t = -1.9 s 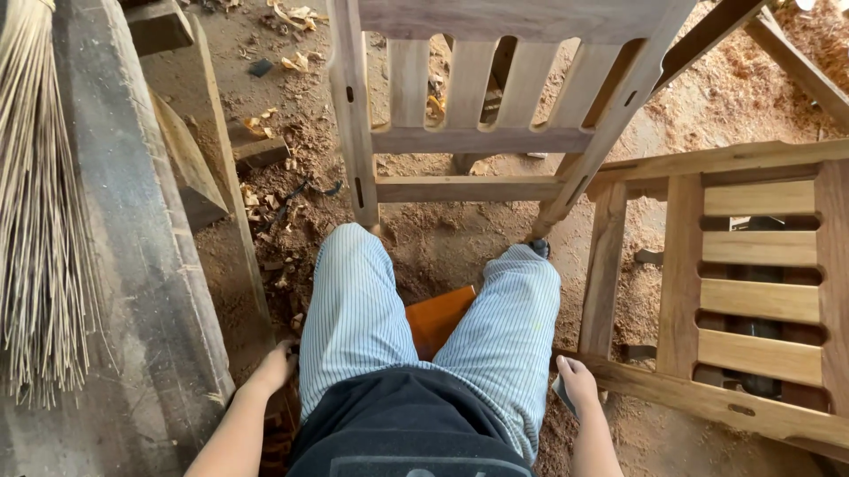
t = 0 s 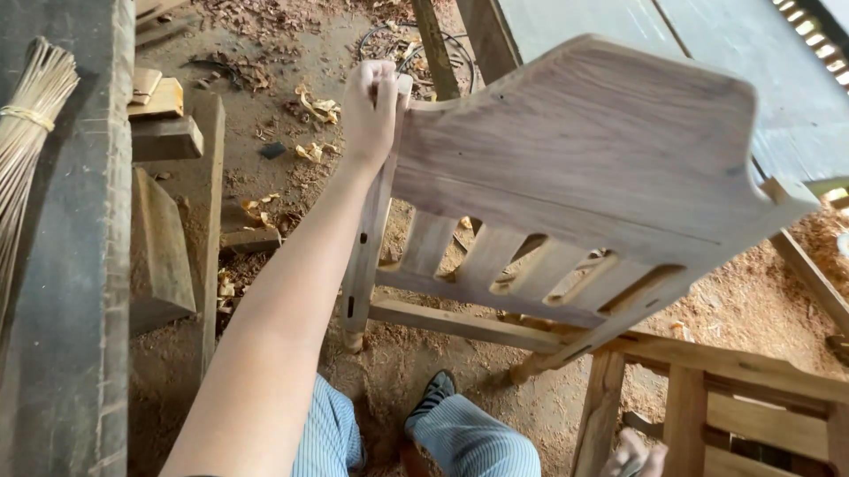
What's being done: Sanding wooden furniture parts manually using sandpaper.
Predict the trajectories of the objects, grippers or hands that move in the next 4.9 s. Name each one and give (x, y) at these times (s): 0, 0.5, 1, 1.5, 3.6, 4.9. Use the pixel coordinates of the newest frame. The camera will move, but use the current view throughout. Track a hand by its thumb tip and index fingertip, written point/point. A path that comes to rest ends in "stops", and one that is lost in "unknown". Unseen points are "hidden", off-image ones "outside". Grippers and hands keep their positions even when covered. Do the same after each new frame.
pale sanded wooden chair back: (531, 225) (545, 225) (553, 301) (562, 386) (440, 196) (528, 47)
small folded gray sandpaper: hidden (748, 307) outside hidden hidden hidden
left hand: (394, 71)/(389, 65) (370, 98)/(370, 104) (322, 184)/(337, 199) (255, 248)/(321, 277) outside outside

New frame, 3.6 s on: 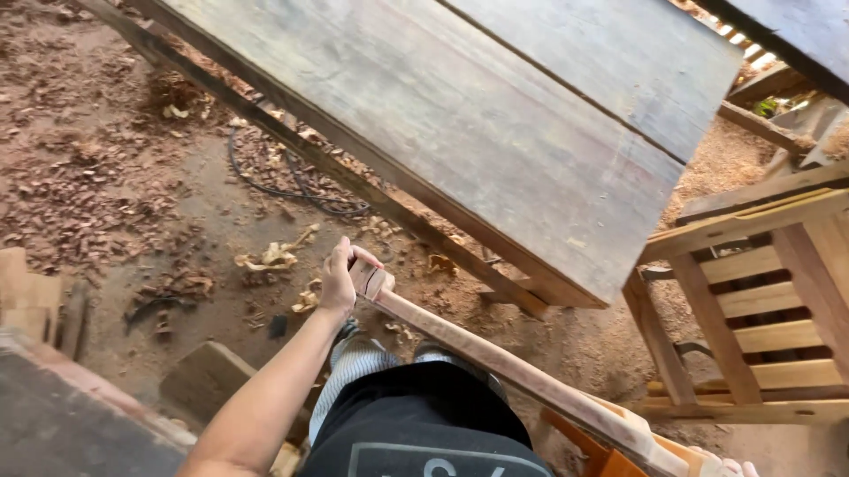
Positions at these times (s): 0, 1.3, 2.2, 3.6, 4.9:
pale sanded wooden chair back: (511, 374) (445, 161) (462, 144) (448, 139) (416, 98)
small folded gray sandpaper: hidden hidden (548, 402) (605, 371) (529, 121)
left hand: (341, 239)/(372, 264) (331, 39)/(338, 61) (527, 100)/(500, 106) (525, 175)/(550, 153) (525, 88)/(507, 92)
right hand: (765, 457)/(731, 456) (621, 222)/(612, 227) (561, 355)/(557, 364) (590, 364)/(610, 369) (513, 120)/(524, 105)

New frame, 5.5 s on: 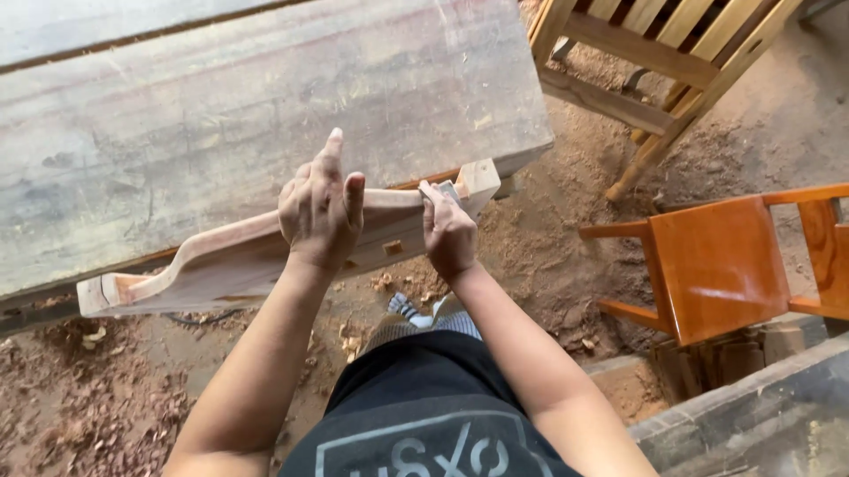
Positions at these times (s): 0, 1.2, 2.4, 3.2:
pale sanded wooden chair back: (279, 268) (278, 264) (275, 272) (383, 285)
small folded gray sandpaper: (447, 193) (441, 181) (576, 312) hidden
left hand: (361, 172)/(334, 131) (373, 176)/(336, 137) (401, 188)/(367, 198) (455, 201)/(428, 192)
right hand: (420, 198)/(417, 189) (440, 192)/(438, 176) (578, 312)/(577, 302) (725, 406)/(715, 408)

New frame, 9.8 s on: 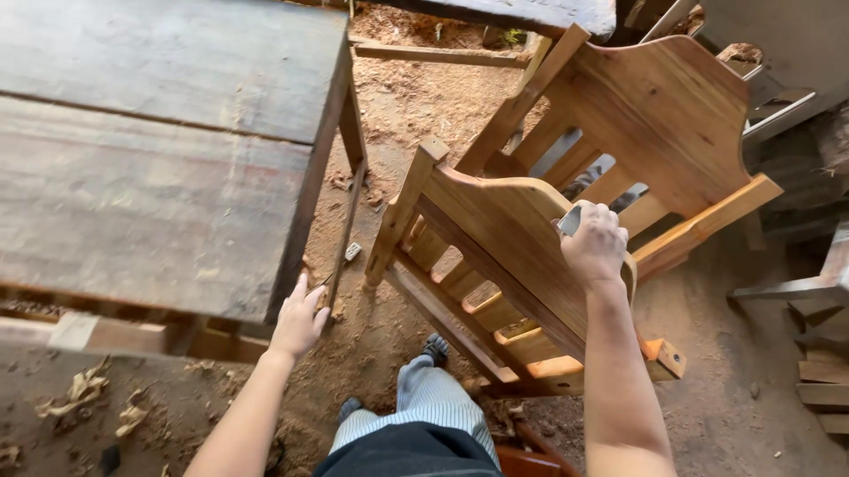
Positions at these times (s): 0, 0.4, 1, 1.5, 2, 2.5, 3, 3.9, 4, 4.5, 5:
golden-brown slatted wooden chair back: (504, 278) (454, 344) (420, 378) (439, 377) (441, 380) (448, 407) (442, 428) (391, 440) (386, 440) (371, 428) (344, 451)
small folded gray sandpaper: (569, 221) (503, 299) (488, 396) (554, 435) outside outside (655, 463) (619, 407) (611, 388) (587, 393) hidden
left hand: (326, 309)/(320, 285) (302, 311)/(297, 285) (327, 250)/(322, 231) (361, 258)/(359, 235) (348, 249)/(335, 235) (346, 312)/(321, 288) (322, 381)/(301, 347) (228, 415)/(216, 395) (222, 421)/(211, 402) (168, 434)/(167, 423) (140, 433)/(152, 434)
right hand: (557, 221)/(579, 207) (499, 303)/(516, 284) (482, 390)/(489, 358) (519, 430)/(548, 414) (524, 467)/(546, 457) (602, 471)/(620, 455) (617, 457)/(635, 430) (643, 386)/(631, 380) (635, 369)/(619, 357) (598, 354)/(588, 347) (577, 397)/(564, 378)

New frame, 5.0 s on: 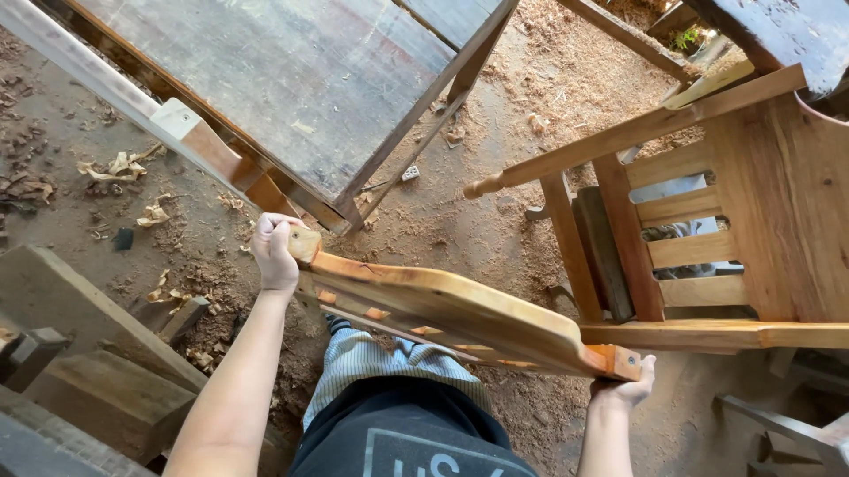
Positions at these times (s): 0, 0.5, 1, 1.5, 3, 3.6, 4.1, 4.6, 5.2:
golden-brown slatted wooden chair back: (444, 322) (429, 316) (400, 260) (397, 230) (387, 241) (385, 256) (393, 296) (396, 292) (395, 301)
small folded gray sandpaper: hidden hidden hidden hidden (483, 142) (486, 168) (488, 191) (492, 192) (483, 201)
left hand: (284, 225)/(292, 230) (237, 248)/(248, 251) (187, 270)/(197, 269) (194, 278)/(200, 279) (300, 205)/(305, 210) (302, 218)/(299, 229) (301, 267)/(309, 272) (285, 283)/(295, 284) (270, 295)/(283, 283)
right hand: (656, 362)/(635, 346) (639, 342)/(609, 323) (631, 206)/(606, 205) (594, 131)/(578, 131) (467, 137)/(472, 145) (490, 127)/(498, 119) (501, 182)/(482, 180) (493, 177)/(482, 181) (500, 204)/(477, 185)

